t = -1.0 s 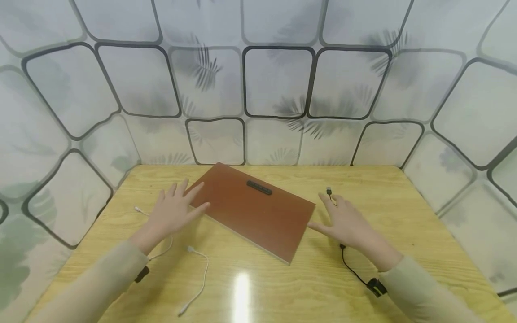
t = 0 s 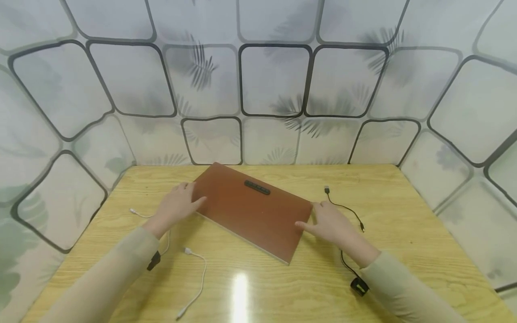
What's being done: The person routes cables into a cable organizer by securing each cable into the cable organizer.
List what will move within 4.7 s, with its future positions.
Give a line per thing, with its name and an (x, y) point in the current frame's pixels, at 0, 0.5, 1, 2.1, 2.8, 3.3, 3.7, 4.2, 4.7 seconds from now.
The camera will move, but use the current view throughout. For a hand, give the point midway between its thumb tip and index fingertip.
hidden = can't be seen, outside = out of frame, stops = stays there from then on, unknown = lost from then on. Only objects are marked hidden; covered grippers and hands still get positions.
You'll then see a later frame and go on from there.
brown board with black cable organizer: (248, 210) (248, 210) (248, 210) (249, 208) (253, 204) (254, 203) (255, 202) stops
left hand: (200, 189) (196, 193) (196, 198) (195, 204) (196, 207) (197, 210) (197, 211) (196, 212) (197, 216)
right hand: (304, 217) (306, 229) (304, 228) (303, 222) (310, 215) (311, 208) (312, 203) (314, 200) (317, 200)

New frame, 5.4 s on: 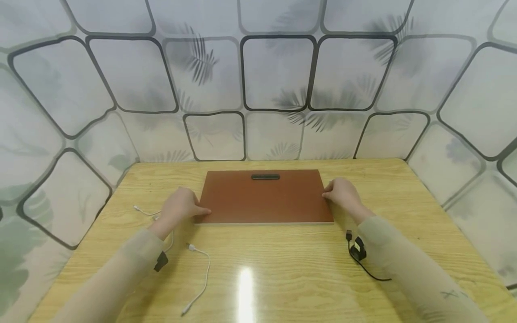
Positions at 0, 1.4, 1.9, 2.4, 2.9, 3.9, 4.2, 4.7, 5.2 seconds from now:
left hand: (201, 212) (206, 212) (204, 208) (203, 208) (201, 213) (198, 231) (197, 239) (198, 253) (202, 267)
right hand: (324, 194) (329, 192) (331, 194) (320, 189) (301, 192) (265, 205) (254, 211) (237, 222) (225, 242)

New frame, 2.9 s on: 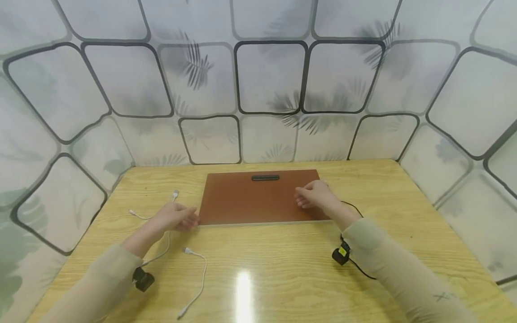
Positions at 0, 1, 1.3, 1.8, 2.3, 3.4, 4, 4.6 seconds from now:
left hand: (197, 215) (193, 233) (193, 241) (194, 255) (198, 269) (203, 298) (198, 299) (202, 289)
right hand: (296, 194) (260, 206) (250, 213) (233, 224) (221, 244) (207, 267) (213, 261) (220, 257)

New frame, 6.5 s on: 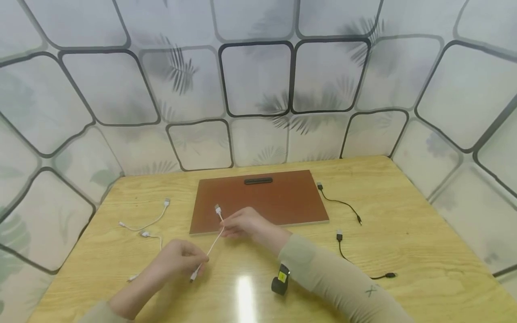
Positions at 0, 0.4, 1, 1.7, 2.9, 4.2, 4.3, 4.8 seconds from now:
short white USB cable: (214, 244) (217, 234) (225, 221) (229, 213) (237, 199) (237, 194) stops
left hand: (208, 261) (211, 250) (220, 235) (225, 225) (234, 211) (236, 204) stops
right hand: (221, 225) (226, 216) (235, 204) (240, 196) (249, 187) (250, 183) stops

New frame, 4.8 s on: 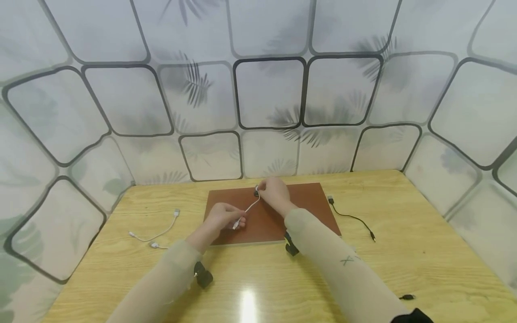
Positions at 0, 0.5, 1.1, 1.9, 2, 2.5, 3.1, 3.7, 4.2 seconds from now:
left hand: (246, 215) (245, 215) (245, 215) (241, 212) (240, 212) (229, 208) (219, 208) (206, 217) (193, 217)
right hand: (258, 191) (259, 191) (260, 193) (260, 191) (260, 192) (259, 193) (251, 197) (239, 203) (233, 208)

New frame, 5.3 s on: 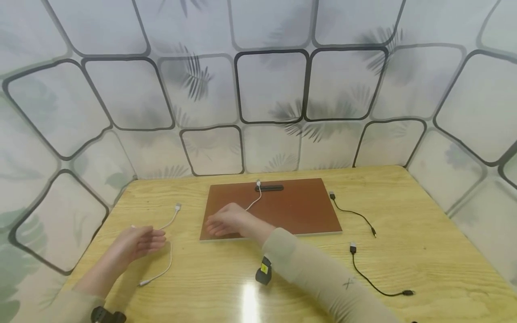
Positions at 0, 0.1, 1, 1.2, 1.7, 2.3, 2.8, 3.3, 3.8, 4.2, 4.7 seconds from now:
short white USB cable: (171, 261) (171, 261) (171, 261) (171, 261) (170, 262) (172, 262) (180, 261) (184, 257) (188, 254) (190, 250) (198, 244)
left hand: (161, 232) (159, 233) (158, 252) (160, 255) (166, 265) (168, 271) (176, 270) (183, 265) (190, 262) (192, 257) (199, 251)
right hand: (207, 222) (204, 225) (183, 238) (177, 241) (172, 250) (169, 248) (175, 245) (180, 241) (185, 232) (192, 226) (202, 221)

